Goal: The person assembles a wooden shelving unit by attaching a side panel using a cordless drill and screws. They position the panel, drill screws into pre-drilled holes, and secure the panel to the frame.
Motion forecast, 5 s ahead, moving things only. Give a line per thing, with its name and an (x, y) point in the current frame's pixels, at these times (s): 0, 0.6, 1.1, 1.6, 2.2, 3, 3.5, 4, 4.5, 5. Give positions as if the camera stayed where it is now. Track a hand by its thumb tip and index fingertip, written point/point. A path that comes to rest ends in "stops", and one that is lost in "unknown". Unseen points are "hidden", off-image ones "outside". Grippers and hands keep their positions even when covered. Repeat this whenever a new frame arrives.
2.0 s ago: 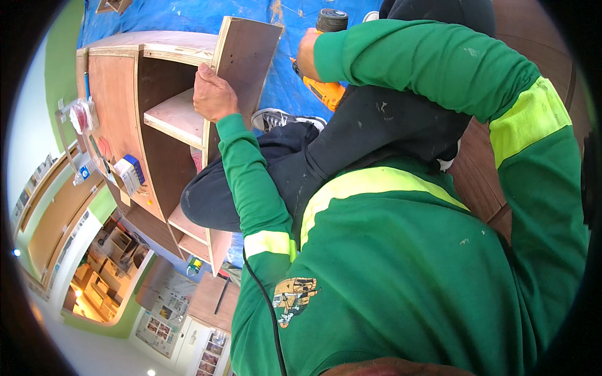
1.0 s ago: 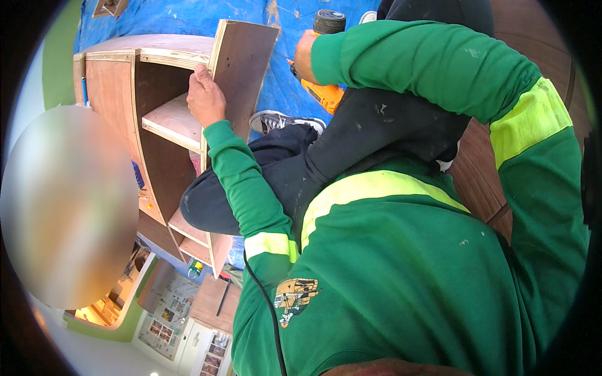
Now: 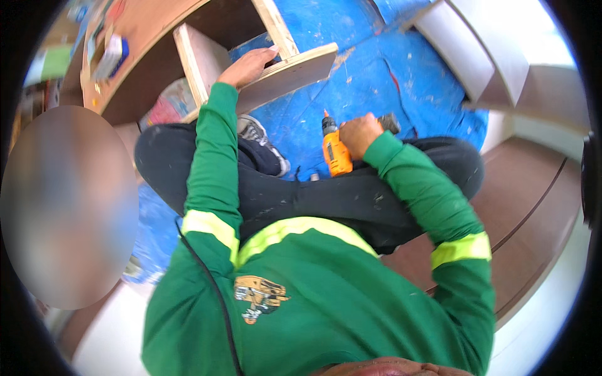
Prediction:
left hand: (275, 53)/(275, 53) (279, 50)/(276, 66) (279, 49)/(275, 67) (279, 51)/(276, 66) (278, 50)/(279, 63) (274, 42)/(274, 53) (272, 48)/(268, 48) (271, 75)/(279, 73) (190, 23)/(195, 11) (180, 43)/(187, 30)

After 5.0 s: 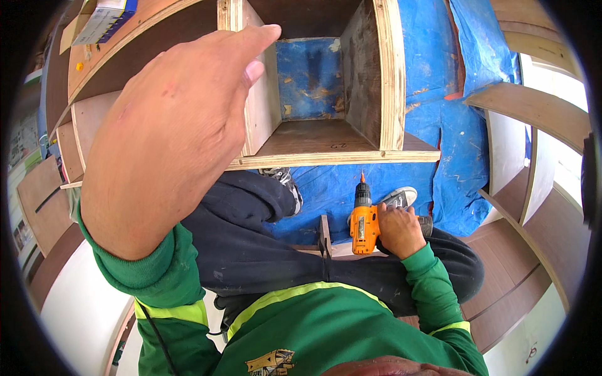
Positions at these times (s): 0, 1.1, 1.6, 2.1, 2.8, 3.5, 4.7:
orange cordless drill: (367, 225) (365, 226) (347, 238) (346, 234) (353, 200) (327, 264) (307, 247)
orange countersink drill bit: (363, 178) (363, 183) (317, 191) (318, 165) (321, 101) (276, 202) hidden
left hand: (251, 68)/(269, 33) (227, 51)/(235, 25) (218, 46)/(227, 18) (210, 334)/(200, 296) outside (180, 210)/(318, 169) (198, 171)/(229, 190)
right hand: (386, 220)/(386, 214) (380, 223)/(381, 214) (368, 235)/(364, 227) (381, 231)/(380, 222) (387, 208)/(388, 195) (315, 278)/(322, 250) (287, 253)/(283, 230)

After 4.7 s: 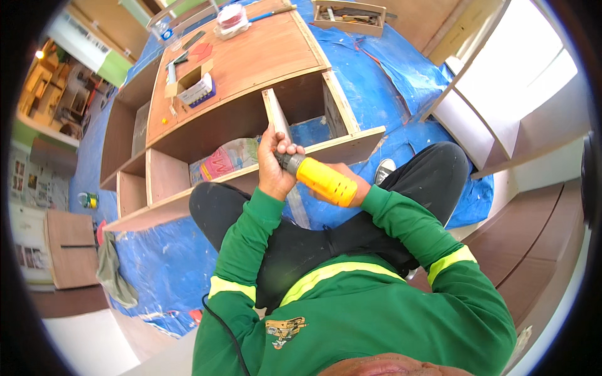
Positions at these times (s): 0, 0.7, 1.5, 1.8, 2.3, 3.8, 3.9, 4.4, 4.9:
orange cordless drill: (322, 179) (315, 193) (313, 195) stops
right hand: (312, 193)/(307, 177) (320, 189)/(314, 176) (318, 195)/(313, 179) (317, 196)/(312, 179) (308, 212)/(304, 183) (309, 201)/(308, 181) stops

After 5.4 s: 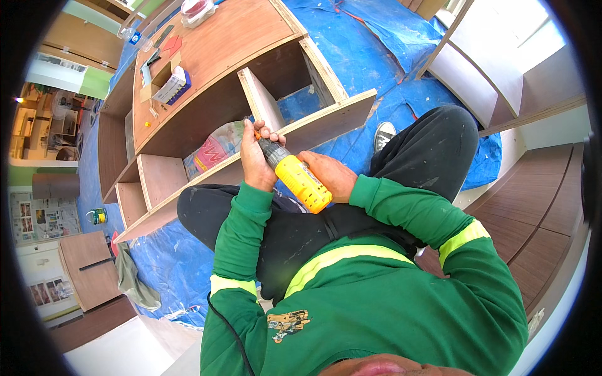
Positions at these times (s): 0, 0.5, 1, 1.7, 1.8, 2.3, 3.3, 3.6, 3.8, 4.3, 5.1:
orange cordless drill: (299, 179) (298, 179) (296, 180) (294, 181) (294, 181) (296, 181) (320, 184) (344, 121) (365, 85) (361, 83) (298, 39)
orange countersink drill bit: (258, 135) (257, 136) (256, 137) (255, 137) (255, 137) (256, 136) (225, 114) (211, 72) (220, 62) (207, 62) hidden
left hand: (245, 121)/(260, 125) (244, 121)/(260, 125) (244, 121)/(258, 125) (244, 121)/(258, 125) (244, 121)/(258, 125) (245, 120)/(259, 124) (209, 102)/(220, 96) (201, 65)/(214, 61) (216, 56)/(222, 50) (219, 65)/(212, 53) (142, 121)/(143, 128)
right hand: (303, 183)/(300, 163) (303, 184)/(298, 163) (304, 187)/(297, 164) (302, 188)/(297, 164) (302, 188)/(297, 164) (303, 187)/(297, 163) (322, 181)/(314, 164) (342, 121)/(333, 98) (348, 87)/(344, 73) (336, 87)/(340, 76) (313, 39)/(308, 27)

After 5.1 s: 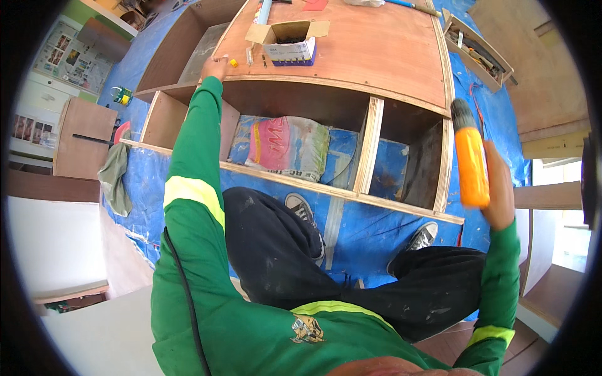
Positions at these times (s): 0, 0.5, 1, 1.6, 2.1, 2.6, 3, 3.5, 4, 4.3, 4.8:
orange cordless drill: (471, 160) (428, 84) (420, 78) (426, 79) stops
orange countersink drill bit: hidden hidden hidden hidden hidden hidden (375, 202) (389, 211) (390, 211) (391, 212) (400, 225)
yellow bit case cap: (233, 63) hidden hidden hidden (257, 110) (364, 209) (381, 220) (399, 228) hidden hidden hidden
clear plastic bit case tube: (249, 55) (249, 55) (249, 55) (258, 73) (268, 95) (364, 189) (376, 187) (390, 191) (386, 188) (388, 192) (374, 170)
left hand: (227, 53)/(221, 60) (242, 51)/(231, 55) (221, 54)/(223, 63) (240, 57)/(232, 63) (264, 88)/(270, 98) (353, 180)/(373, 196) (366, 181)/(386, 190) (386, 184)/(406, 200) (381, 183)/(392, 200) (383, 188)/(394, 204) (374, 168)/(381, 167)
right hand: (477, 165)/(483, 151) (438, 93)/(440, 77) (433, 88)/(431, 68) (469, 160)/(480, 126) (408, 203)/(423, 165) (377, 249)/(383, 230) (384, 237)/(391, 219) (394, 234)/(406, 223) (412, 229)/(414, 223) (400, 231)/(405, 225) (401, 240)/(406, 235)

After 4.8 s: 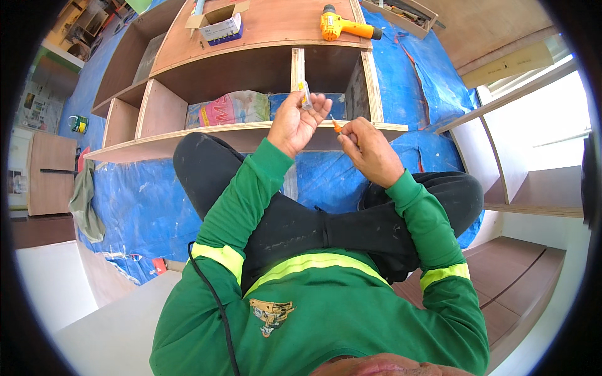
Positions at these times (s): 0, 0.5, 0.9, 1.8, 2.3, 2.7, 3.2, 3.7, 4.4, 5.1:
orange countersink drill bit: (337, 127) (352, 120) (343, 115) (338, 110) (335, 112) (341, 119) (338, 109) (336, 109) (338, 106) (340, 108)
yellow bit case cap: hidden hidden (371, 130) (357, 114) (355, 115) (351, 121) (353, 114) (349, 114) (354, 112) (354, 111)
clear plastic bit case tube: (305, 96) hidden hidden hidden (318, 102) (311, 99) (302, 96) (305, 97) (320, 99) (330, 105)
left hand: (302, 92)/(310, 91) (344, 101)/(351, 115) (334, 99)/(338, 117) (324, 94)/(335, 108) (323, 99)/(334, 111) (332, 105)/(339, 118) (301, 82)/(303, 73) (297, 85)/(306, 87) (303, 88)/(313, 93) (330, 97)/(332, 99)
right hand: (343, 140)/(347, 136) (356, 131)/(361, 134) (369, 120)/(358, 116) (357, 119)/(355, 112) (358, 120)/(358, 113) (353, 125)/(354, 119) (352, 118)/(353, 114) (347, 121)/(352, 113) (352, 120)/(358, 108) (355, 119)/(358, 107)

